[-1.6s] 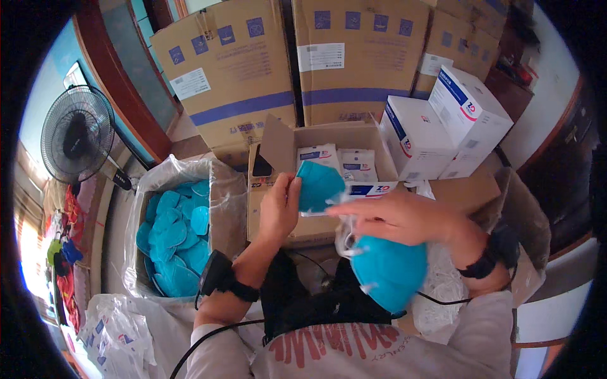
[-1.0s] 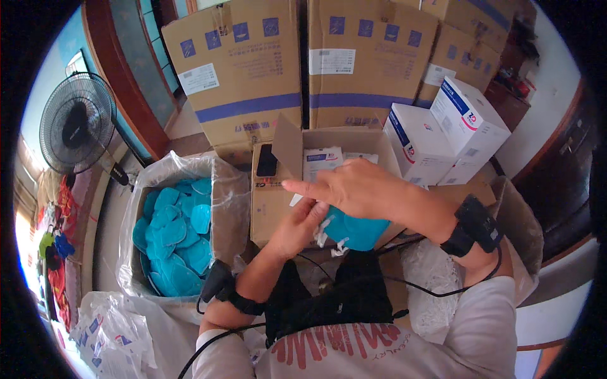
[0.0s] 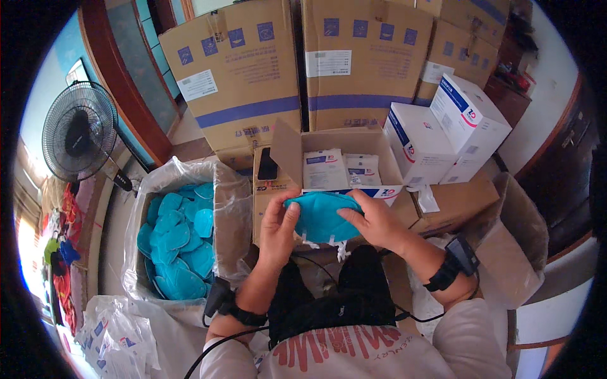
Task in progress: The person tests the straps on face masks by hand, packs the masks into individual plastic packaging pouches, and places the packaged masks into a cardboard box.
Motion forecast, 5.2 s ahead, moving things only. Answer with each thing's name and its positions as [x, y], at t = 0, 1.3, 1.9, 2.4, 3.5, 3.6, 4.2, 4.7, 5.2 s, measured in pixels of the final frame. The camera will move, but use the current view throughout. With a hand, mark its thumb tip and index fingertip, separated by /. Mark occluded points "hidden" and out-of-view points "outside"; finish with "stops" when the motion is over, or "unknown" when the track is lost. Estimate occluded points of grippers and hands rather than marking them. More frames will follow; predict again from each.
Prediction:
teal face masks: [323, 216] [296, 208] [248, 201] [236, 195] [260, 320] [256, 320] [259, 227] [253, 192] [247, 190]
left hand: [296, 205]/[297, 192] [290, 167]/[288, 173] [233, 159]/[238, 166] [223, 153]/[224, 158] [282, 310]/[268, 306] [276, 310]/[261, 306] [246, 177]/[261, 183] [234, 148]/[248, 154] [223, 148]/[238, 152]
right hand: [343, 212]/[345, 201] [332, 227]/[326, 228] [346, 213]/[340, 222] [348, 223]/[344, 232] [367, 298]/[367, 292] [378, 297]/[379, 294] [333, 201]/[330, 214] [310, 247]/[292, 276] [305, 238]/[295, 247]

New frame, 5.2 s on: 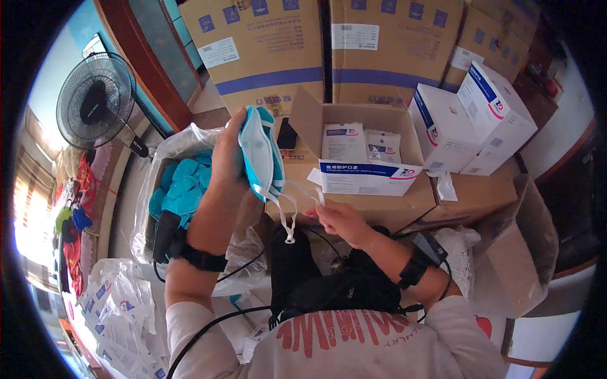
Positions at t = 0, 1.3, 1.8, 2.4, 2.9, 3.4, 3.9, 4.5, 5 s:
teal face masks: [261, 154] [297, 268] [264, 235] [272, 235] [314, 215] [277, 180] [289, 191] [233, 148] [278, 155]
white elastic mask straps: hidden hidden hidden hidden hidden [300, 222] [312, 231] [279, 188] [306, 226]
left hand: [239, 109]/[255, 114] [314, 230]/[325, 234] [316, 257]/[317, 251] [290, 204]/[292, 198] [331, 187]/[328, 176] [278, 130]/[279, 142] [294, 140]/[288, 156] [212, 113]/[223, 132] [243, 116]/[272, 126]
right hand: [318, 210]/[306, 219] [327, 241]/[328, 239] [344, 261]/[347, 258] [434, 241]/[429, 246] [383, 215]/[383, 202] [344, 241]/[338, 211] [299, 207]/[304, 199] [312, 209]/[314, 218] [285, 198]/[281, 189]

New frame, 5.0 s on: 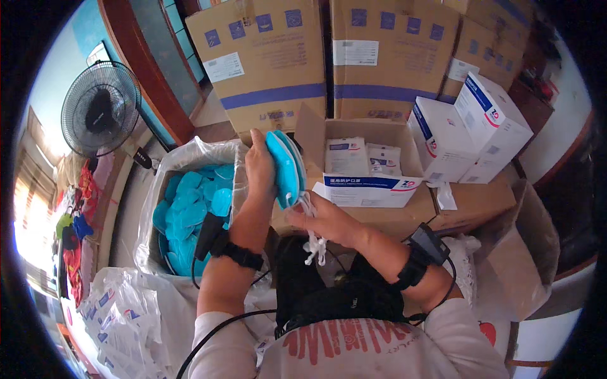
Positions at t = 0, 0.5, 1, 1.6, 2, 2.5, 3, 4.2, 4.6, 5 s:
teal face masks: [285, 169] [287, 161] [291, 168] [178, 212] hidden hidden hidden hidden hidden hidden
white elastic mask straps: [313, 237] [293, 209] [299, 200] [434, 222] [499, 255] hidden hidden hidden hidden hidden
white printed mask pouch: [347, 156] [347, 156] [347, 156] [347, 156] [347, 156] [347, 156] [345, 153] [356, 192] [344, 206] [333, 228]
left hand: [251, 131]/[279, 141] [268, 137]/[285, 153] [266, 136]/[285, 151] [167, 216]/[159, 208] [176, 182]/[175, 183] [358, 176]/[355, 167] [361, 186]/[355, 180] [352, 186]/[351, 179] [339, 183]/[338, 178] [345, 208]/[342, 206]
right hand: [293, 210]/[288, 202] [293, 216]/[290, 203] [289, 205]/[292, 205] [458, 185]/[444, 192] [499, 253]/[499, 258] [385, 148]/[385, 152] [354, 152]/[360, 157] [385, 168]/[384, 156] [369, 184]/[371, 183] [356, 214]/[363, 213]

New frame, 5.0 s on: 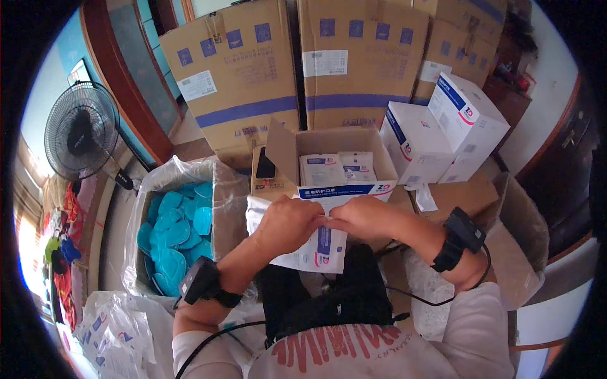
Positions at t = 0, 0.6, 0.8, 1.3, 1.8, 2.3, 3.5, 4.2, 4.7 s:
white printed mask pouch: [308, 242] [295, 237] [279, 219] [288, 217] [284, 218] [293, 214] [270, 238] [275, 256] [88, 331]
teal face masks: hidden hidden hidden hidden hidden [302, 180] [318, 255] [324, 236] [387, 163]
left hand: [319, 221]/[316, 218] [301, 194]/[304, 196] [272, 173]/[274, 179] [269, 191]/[270, 187] [269, 193]/[270, 189] [255, 196]/[258, 190] [252, 212]/[256, 206] [256, 210]/[258, 205] [57, 324]/[56, 322]
right hand: [331, 226]/[338, 224] [323, 248]/[327, 240] [332, 286]/[340, 276] [315, 218]/[313, 215] [299, 225]/[301, 217] [335, 161]/[328, 161] [290, 215]/[283, 212] [318, 203]/[314, 199] [399, 156]/[382, 152]

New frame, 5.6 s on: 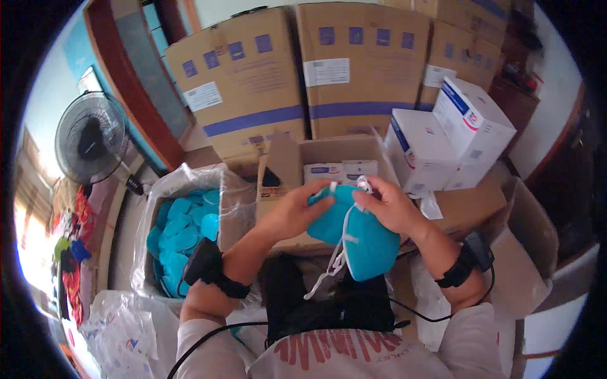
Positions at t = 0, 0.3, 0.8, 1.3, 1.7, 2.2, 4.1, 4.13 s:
teal face masks: [356, 232] [328, 203] [320, 212] [318, 226] [300, 236] [297, 230] [290, 230] [290, 230]
left hand: [330, 206]/[331, 182] [303, 204]/[302, 190] [300, 223]/[308, 212] [295, 223]/[300, 216] [286, 212]/[289, 197] [293, 204]/[289, 202] [286, 202]/[286, 200] [286, 202]/[286, 199]
right hand: [356, 202]/[354, 199] [392, 164]/[383, 168] [330, 171]/[332, 163] [324, 198]/[326, 186] [310, 232]/[312, 219] [301, 240]/[314, 231] [306, 237]/[309, 222] [305, 239]/[307, 226]

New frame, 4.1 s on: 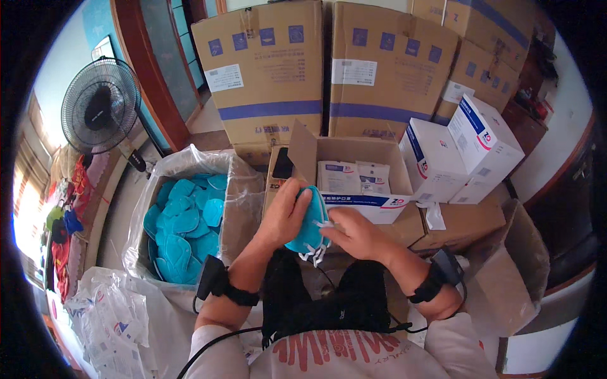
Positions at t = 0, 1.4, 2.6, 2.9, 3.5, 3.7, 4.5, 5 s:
teal face masks: [308, 223] [293, 258] [293, 282] [289, 294] [229, 267] [258, 234] [264, 193] [269, 194]
left hand: [308, 194]/[307, 191] [306, 237]/[307, 228] [311, 260]/[314, 258] [322, 281]/[320, 269] [260, 251]/[264, 247] [259, 197]/[263, 206] [265, 144]/[270, 156] [268, 138]/[273, 151]
right hand: [323, 233]/[326, 221] [335, 228]/[332, 235] [328, 270]/[332, 266] [338, 284]/[344, 282] [401, 254]/[400, 260] [386, 205]/[379, 214] [315, 254]/[307, 272] [308, 258]/[297, 259]

